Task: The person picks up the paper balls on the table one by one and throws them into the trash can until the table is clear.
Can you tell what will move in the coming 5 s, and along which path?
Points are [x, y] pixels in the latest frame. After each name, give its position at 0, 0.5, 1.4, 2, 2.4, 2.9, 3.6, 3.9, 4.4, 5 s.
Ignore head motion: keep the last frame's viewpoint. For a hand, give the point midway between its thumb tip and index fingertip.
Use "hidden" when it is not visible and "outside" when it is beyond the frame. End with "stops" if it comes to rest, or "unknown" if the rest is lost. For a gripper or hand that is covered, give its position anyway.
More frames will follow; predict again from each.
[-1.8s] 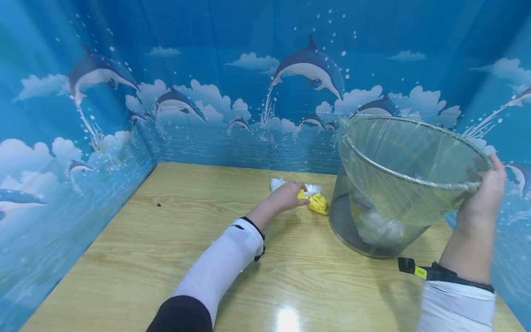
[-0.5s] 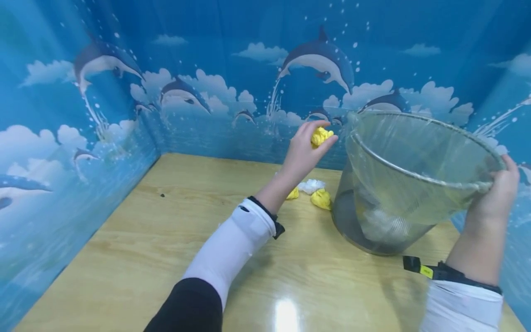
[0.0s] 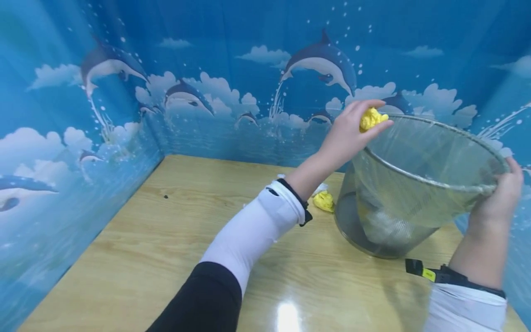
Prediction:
yellow paper ball: [373, 119] [401, 127] [402, 186] [403, 225] stops
left hand: [388, 114] [416, 124] [430, 120] [400, 117] [356, 118] [316, 140] [303, 180] [298, 188] [296, 201] [293, 205]

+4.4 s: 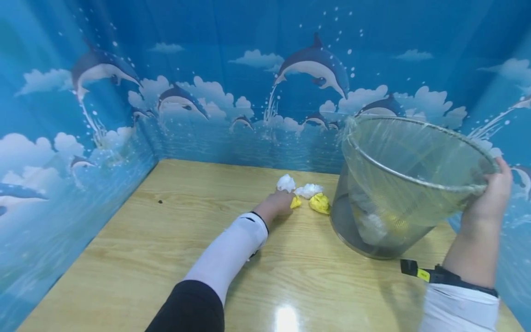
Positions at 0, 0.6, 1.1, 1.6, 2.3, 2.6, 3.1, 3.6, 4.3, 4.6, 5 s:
yellow paper ball: [295, 202] [294, 204] [293, 205] [294, 199] [293, 159] [297, 144] [318, 126] [352, 112] [393, 132] [367, 195] [367, 195]
left hand: [292, 203] [289, 207] [289, 208] [292, 203] [294, 159] [299, 144] [322, 123] [360, 108] [400, 129] [405, 128] [393, 124]

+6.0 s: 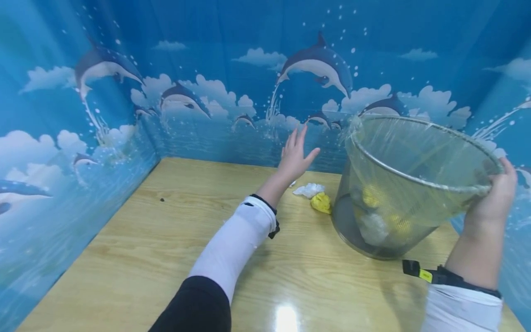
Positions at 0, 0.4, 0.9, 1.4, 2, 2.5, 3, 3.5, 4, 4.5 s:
yellow paper ball: [321, 203] [321, 203] [321, 203] [326, 206] [324, 214] [323, 216] [322, 215] [323, 214] [323, 201] [324, 176]
left hand: [312, 137] [321, 167] [326, 187] [327, 202] [323, 215] [322, 216] [320, 215] [320, 216] [324, 202] [329, 177]

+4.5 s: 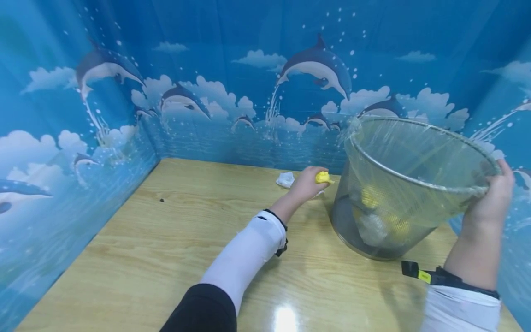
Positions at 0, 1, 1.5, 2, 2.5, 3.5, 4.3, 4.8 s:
yellow paper ball: [323, 177] [332, 128] [362, 116] [394, 129] [401, 140] [378, 208] stops
left hand: [328, 178] [339, 123] [371, 110] [403, 126] [410, 136] [397, 125] [331, 117] [318, 138]

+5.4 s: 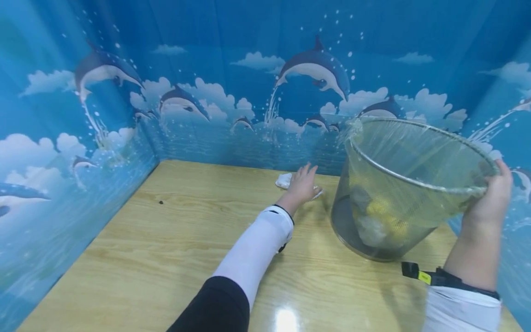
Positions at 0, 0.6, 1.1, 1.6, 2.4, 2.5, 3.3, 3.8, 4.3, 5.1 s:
white paper ball: [318, 193] [317, 191] [319, 202] [317, 202] [317, 202] [317, 199] [308, 170] [312, 140] [338, 118] [398, 134]
left hand: [318, 176] [316, 192] [318, 202] [314, 204] [314, 203] [313, 203] [309, 170] [314, 137] [340, 114] [407, 130]

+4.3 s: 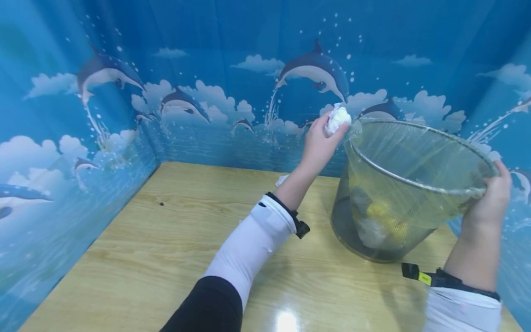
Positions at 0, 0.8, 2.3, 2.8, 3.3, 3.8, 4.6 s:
white paper ball: [338, 120] [397, 136] [362, 195] stops
white paper ball: [282, 181] [282, 181] [282, 181] [282, 181] [291, 179] [296, 188] [296, 197]
left hand: [339, 116] [406, 131] [314, 132] unknown

